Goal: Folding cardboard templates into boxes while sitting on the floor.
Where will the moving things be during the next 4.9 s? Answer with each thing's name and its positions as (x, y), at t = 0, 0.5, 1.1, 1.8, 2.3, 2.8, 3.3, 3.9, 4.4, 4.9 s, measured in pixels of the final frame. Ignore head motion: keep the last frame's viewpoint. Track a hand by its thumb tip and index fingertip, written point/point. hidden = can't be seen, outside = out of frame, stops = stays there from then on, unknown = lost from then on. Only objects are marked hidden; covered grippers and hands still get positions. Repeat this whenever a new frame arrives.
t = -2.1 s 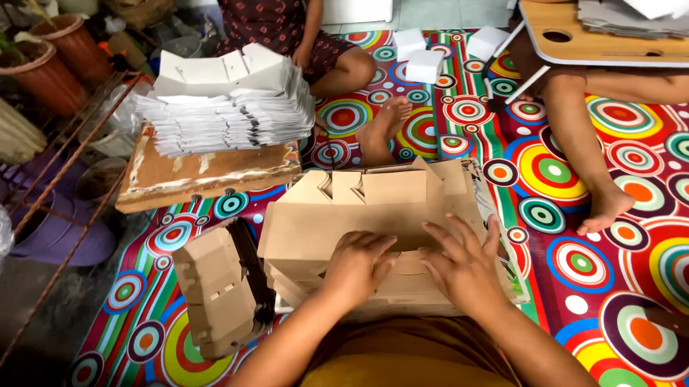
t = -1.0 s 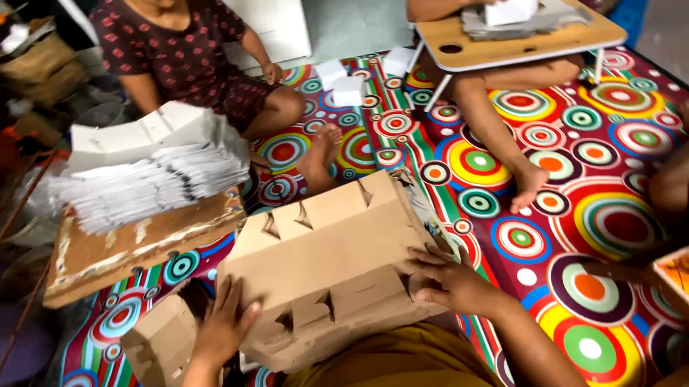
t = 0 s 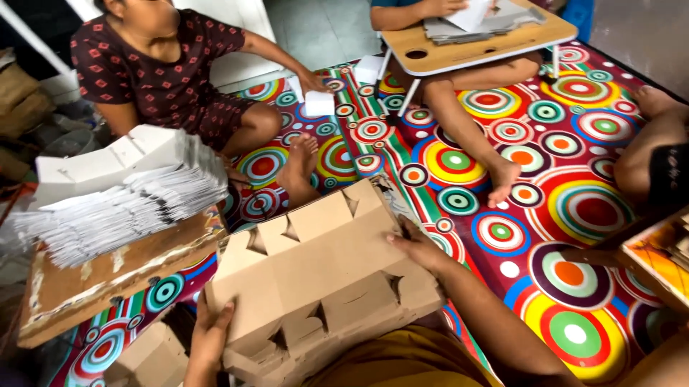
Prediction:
brown cardboard box template: hidden hidden hidden hidden hidden hidden hidden (570, 215) (570, 215) (486, 294)
left hand: (230, 302)/(204, 287) (228, 304)/(205, 290) (228, 305)/(213, 294) (228, 284)/(193, 276) (224, 298)/(194, 284) (318, 347)/(311, 299) (312, 360)/(305, 303) (312, 363)/(301, 309) (298, 365)/(302, 318) (307, 359)/(299, 301)
right hand: (388, 235)/(399, 214) (392, 237)/(400, 216) (392, 239)/(398, 218) (395, 206)/(406, 187) (415, 239)/(413, 225) (473, 337)/(494, 309) (465, 339)/(491, 301) (443, 248)/(453, 256) (479, 249)/(491, 232) (488, 275)/(492, 260)

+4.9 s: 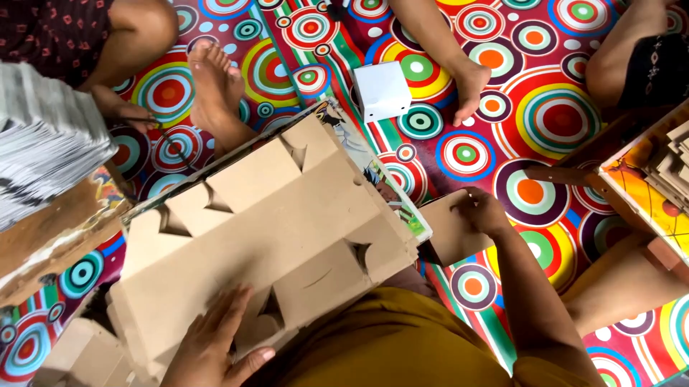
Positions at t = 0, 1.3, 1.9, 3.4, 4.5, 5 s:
brown cardboard box template: (454, 228) (275, 301) (209, 256) (184, 250) (164, 264) (184, 244)
left hand: (268, 353)/(246, 288) (246, 304)/(276, 273) (179, 290)/(211, 257) (130, 363)/(165, 279) outside/(130, 318) (165, 343)/(155, 295)
right hand: (458, 209)/(461, 190) (256, 228)/(259, 232) (253, 300)/(259, 292) (237, 302)/(255, 308) (230, 328)/(226, 301) (232, 328)/(243, 319)

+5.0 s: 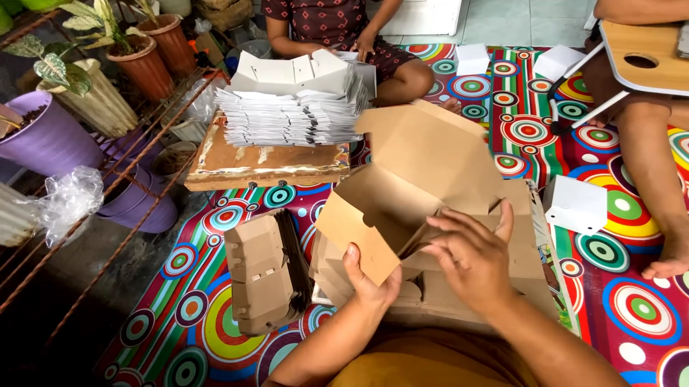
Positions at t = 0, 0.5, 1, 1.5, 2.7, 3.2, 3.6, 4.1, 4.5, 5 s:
brown cardboard box template: (407, 193) (442, 188) (436, 206) (425, 222) (417, 229) (425, 239) (427, 245) stops
left hand: (349, 243)/(356, 216) (430, 304)/(431, 293) (409, 227)/(417, 219) (420, 241)/(414, 245) (423, 263)/(435, 263) (435, 292)/(438, 256) (373, 255)/(362, 223) (379, 236)/(362, 207) stops
right hand: (423, 245)/(431, 245) (531, 200)/(531, 202) (512, 233)/(498, 219) (444, 249)/(450, 247) (517, 267)/(510, 263) (557, 255)/(560, 235) (503, 255)/(516, 215) (462, 244)/(476, 208) stops

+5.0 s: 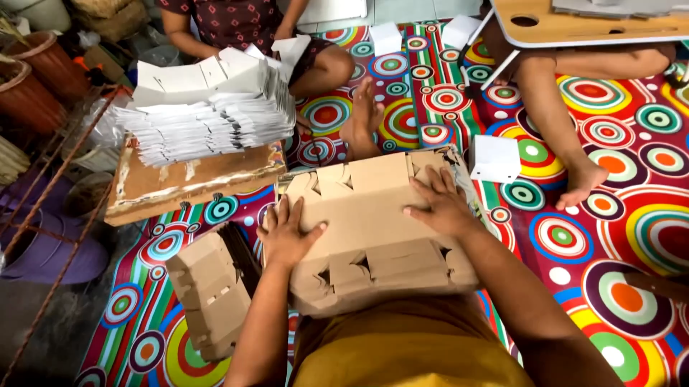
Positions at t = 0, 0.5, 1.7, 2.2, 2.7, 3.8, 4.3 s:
right hand: (405, 211)/(410, 180) (406, 209)/(410, 181) (405, 208)/(409, 180) (405, 209)/(409, 180) (405, 209)/(408, 180) (409, 208)/(413, 178) (434, 189)/(437, 162)

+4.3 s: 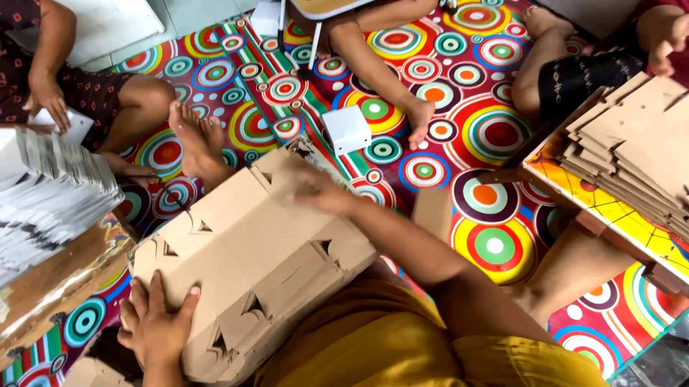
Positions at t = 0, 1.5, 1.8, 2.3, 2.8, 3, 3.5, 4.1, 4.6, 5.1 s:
brown cardboard box template with vent holes: (433, 213) (342, 244) (280, 265) (238, 284) (226, 264) (229, 269) (225, 275) (222, 287) (154, 269) (195, 296)
left hand: (196, 287)/(154, 273) (278, 283)/(312, 275) (240, 299)/(272, 271) (236, 295)/(259, 270) (172, 323)/(232, 262) (181, 321)/(256, 267) (210, 315)/(275, 274) (197, 324)/(267, 276) (178, 348)/(212, 283) (293, 341)/(288, 308)
right hand: (288, 197)/(278, 170) (373, 203)/(353, 173) (294, 235)/(281, 198) (274, 276)/(261, 274) (278, 228)/(293, 233) (269, 236)/(271, 243) (271, 229)/(285, 231) (260, 279)/(260, 272) (298, 239)/(298, 232) (294, 240)/(286, 241)

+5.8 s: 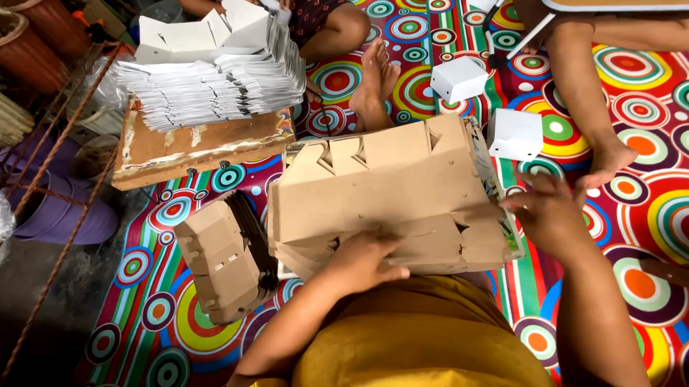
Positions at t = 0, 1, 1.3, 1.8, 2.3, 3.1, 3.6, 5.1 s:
left hand: (407, 274)/(404, 239) (330, 218)/(313, 191) stops
right hand: (516, 214)/(502, 205) (452, 227)/(453, 194) stops

